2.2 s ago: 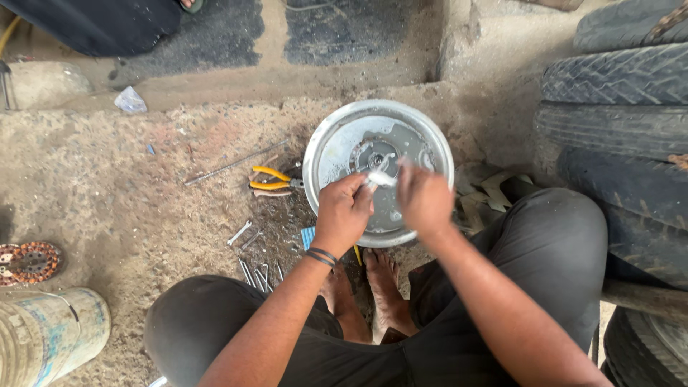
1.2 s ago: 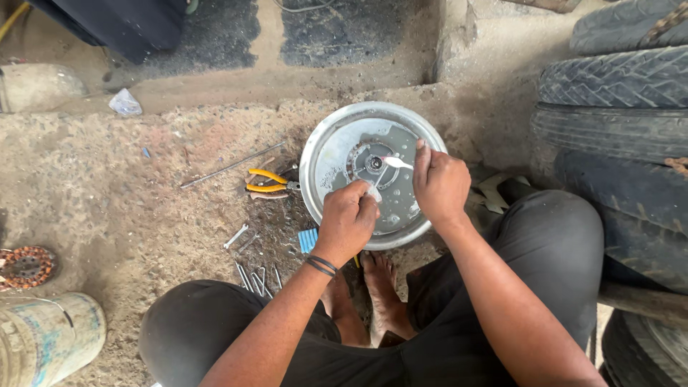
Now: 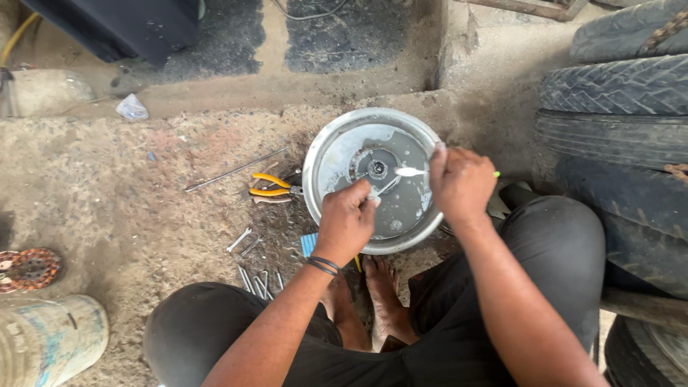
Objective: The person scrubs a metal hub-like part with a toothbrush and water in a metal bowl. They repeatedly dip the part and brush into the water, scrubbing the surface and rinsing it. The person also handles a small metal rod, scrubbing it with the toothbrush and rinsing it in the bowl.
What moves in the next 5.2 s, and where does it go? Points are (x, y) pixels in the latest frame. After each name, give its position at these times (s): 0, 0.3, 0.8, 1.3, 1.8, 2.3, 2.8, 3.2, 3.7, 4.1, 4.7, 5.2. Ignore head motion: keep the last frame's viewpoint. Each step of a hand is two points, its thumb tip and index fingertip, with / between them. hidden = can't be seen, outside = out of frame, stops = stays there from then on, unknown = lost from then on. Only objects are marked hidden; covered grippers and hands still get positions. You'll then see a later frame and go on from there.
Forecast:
green and white toothbrush: (439, 173) (439, 169) (436, 173) (417, 179) (431, 174) (425, 179) (429, 189) (423, 182) (406, 174) (393, 193) (421, 162) (399, 188)
thin metal spoke rod: (385, 188) (392, 193) (388, 189) (386, 182) (385, 190) (387, 197) (387, 200) (375, 183) (374, 184) (374, 173) (385, 194) (349, 159)
left hand: (373, 197)/(365, 198) (378, 205)/(370, 206) (378, 203)/(372, 207) (379, 202)/(384, 209) (374, 203)/(366, 204) (376, 206)/(370, 206) (377, 213)/(376, 212) (364, 200)/(369, 208) (364, 197)/(364, 212) (363, 187)/(370, 199) (377, 202)/(380, 211) (362, 184)/(372, 186)
right hand: (438, 145)/(442, 170) (438, 143)/(443, 168) (438, 147)/(439, 170) (422, 156)/(420, 182) (425, 147)/(437, 173) (415, 158)/(431, 176) (419, 171)/(432, 188) (434, 170)/(414, 185) (408, 177)/(413, 181) (391, 193)/(400, 198) (405, 173)/(400, 166) (379, 192)/(379, 199)

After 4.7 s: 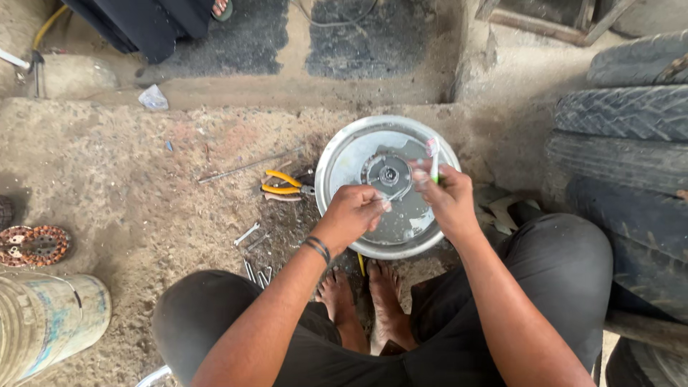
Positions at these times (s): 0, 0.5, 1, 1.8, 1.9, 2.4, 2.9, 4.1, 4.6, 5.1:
green and white toothbrush: (434, 167) (411, 190) (409, 196) (406, 203) (427, 173) (403, 180) (417, 171) (408, 177) (400, 179) (418, 159)
thin metal spoke rod: (397, 195) (365, 157) (344, 153) (369, 152) (381, 152) (386, 165) (381, 168) (381, 166) (381, 158) (375, 159)
left hand: (388, 201)/(390, 210) (376, 182)/(385, 185) (346, 166)/(352, 167) (344, 161)/(351, 168) (350, 164)/(356, 175) (366, 181)/(359, 190) (359, 178)/(363, 186) (360, 178)/(358, 187) (364, 178)/(359, 181) (363, 177)/(358, 180)
right hand: (418, 176)/(413, 169) (390, 192)/(390, 199) (332, 280)/(336, 276) (409, 215)/(406, 206) (417, 178)/(425, 178) (414, 185)/(418, 183) (426, 179)/(423, 169) (413, 178)/(416, 174) (410, 178)/(412, 179) (420, 167)/(424, 163)

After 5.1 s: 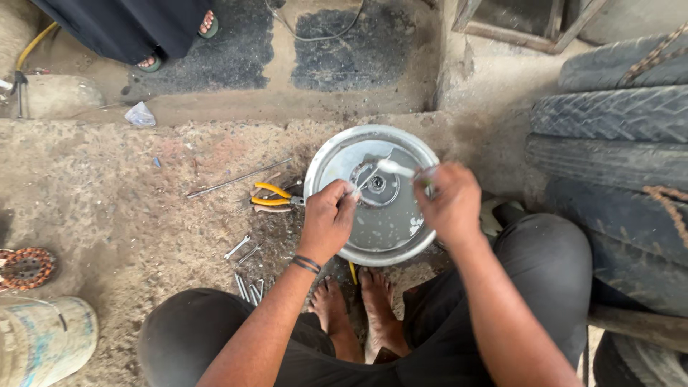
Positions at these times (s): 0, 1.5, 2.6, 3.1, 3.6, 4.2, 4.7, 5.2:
green and white toothbrush: (413, 175) (395, 200) (410, 191) (418, 176) (396, 199) (405, 198) (413, 192) (440, 187)
thin metal spoke rod: (370, 176) (375, 176) (374, 180) (373, 182) (372, 175) (388, 195) (373, 198) (395, 213)
left hand: (358, 195)/(354, 198) (360, 197)/(357, 191) (360, 198)/(362, 202) (361, 202)/(362, 208) (369, 202)/(364, 210) (375, 212)/(383, 222) (367, 214)/(376, 204) (386, 229)/(403, 190)
right hand: (415, 183)/(420, 180) (406, 197)/(408, 196) (411, 192)/(417, 195) (414, 189)/(423, 199) (401, 201)/(410, 209) (404, 199)/(412, 208) (419, 196)/(422, 200) (441, 168)/(441, 184)

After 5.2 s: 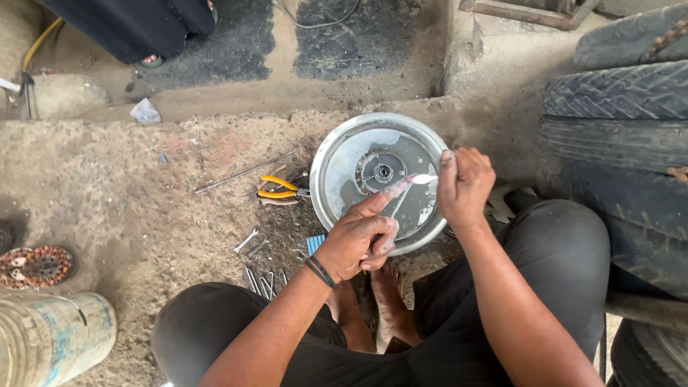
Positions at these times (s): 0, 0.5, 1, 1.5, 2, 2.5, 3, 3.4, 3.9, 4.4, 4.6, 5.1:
green and white toothbrush: (443, 177) (431, 181) (426, 187) (427, 193) (421, 189) (419, 190) (408, 201) (427, 185) (402, 208) (425, 183) (434, 177) (414, 192)
thin metal spoke rod: (398, 205) (395, 206) (393, 209) (395, 210) (388, 207) (387, 207) (384, 201) (389, 209) (386, 198) (387, 204) (392, 202) (386, 194)
left hand: (389, 223)/(405, 182) (390, 223)/(404, 182) (390, 222)/(406, 181) (390, 221)/(407, 183) (392, 213)/(401, 188) (391, 211)/(398, 190) (370, 187)/(384, 202) (369, 185)/(399, 193) (369, 180)/(393, 198) (383, 213)/(386, 219) (382, 214)/(389, 219) (380, 210)/(386, 213)
right hand: (443, 157)/(444, 174) (438, 156)/(441, 175) (435, 158)/(437, 179) (432, 165)/(429, 180) (426, 161)/(427, 178) (422, 165)/(424, 182) (415, 176)/(421, 187) (425, 168)/(427, 178) (414, 181)/(424, 182) (429, 164)/(435, 178) (434, 158)/(436, 172) (420, 171)/(423, 187)

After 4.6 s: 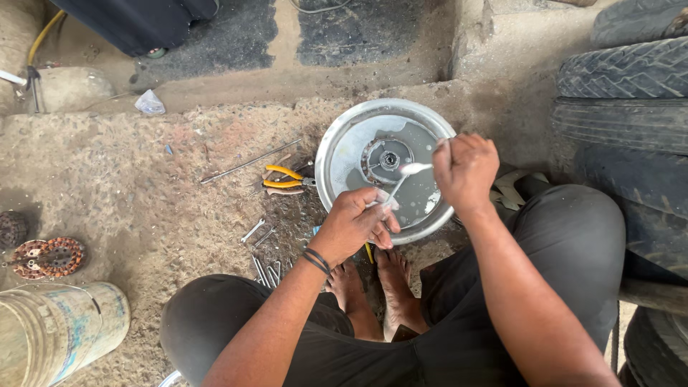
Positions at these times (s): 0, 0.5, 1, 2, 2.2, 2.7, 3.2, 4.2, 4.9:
green and white toothbrush: (436, 166) (416, 181) (405, 191) (424, 178) (428, 178) (414, 181) (451, 154) (453, 141) (419, 178)
thin metal spoke rod: (393, 191) (388, 183) (390, 179) (384, 173) (382, 164) (393, 166) (395, 171) (384, 175) (382, 157)
left hand: (384, 204)/(391, 210) (381, 200)/(387, 203) (378, 197)/(381, 201) (361, 176)/(377, 185) (367, 177)/(373, 187) (377, 185)/(388, 187) (374, 194)/(383, 199) (376, 195)/(384, 193) (374, 184)/(375, 192)
right hand: (437, 146)/(438, 160) (422, 160)/(426, 176) (418, 163)/(425, 176) (420, 164)/(426, 178) (432, 156)/(437, 173) (429, 154)/(426, 178) (461, 134)/(459, 152) (454, 130)/(442, 150) (422, 166)/(413, 174)

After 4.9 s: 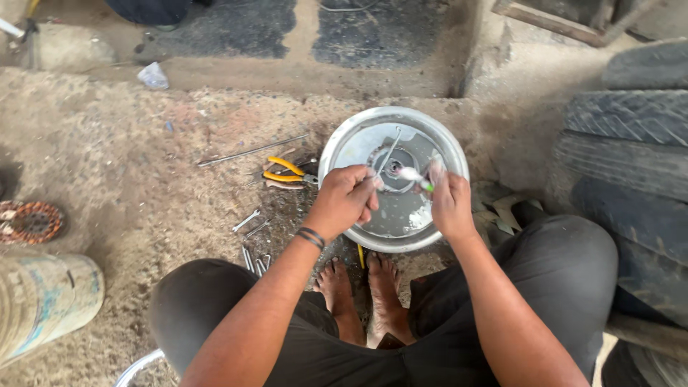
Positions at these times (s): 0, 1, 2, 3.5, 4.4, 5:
green and white toothbrush: (421, 182) (410, 187) (440, 175) (435, 199) (389, 185) (395, 217)
thin metal spoke rod: (387, 156) (398, 168) (395, 183) hidden hidden hidden
left hand: (376, 182)/(376, 191) (391, 193)/(384, 194) (383, 191)/(382, 202) (361, 177)/(365, 177) (385, 176)/(387, 177) (357, 167)/(346, 163)
right hand: (425, 170)/(414, 177) (427, 160)/(428, 181) (449, 148)/(444, 175) (425, 192)/(420, 190) (376, 190)/(373, 197) (384, 216)/(393, 216)

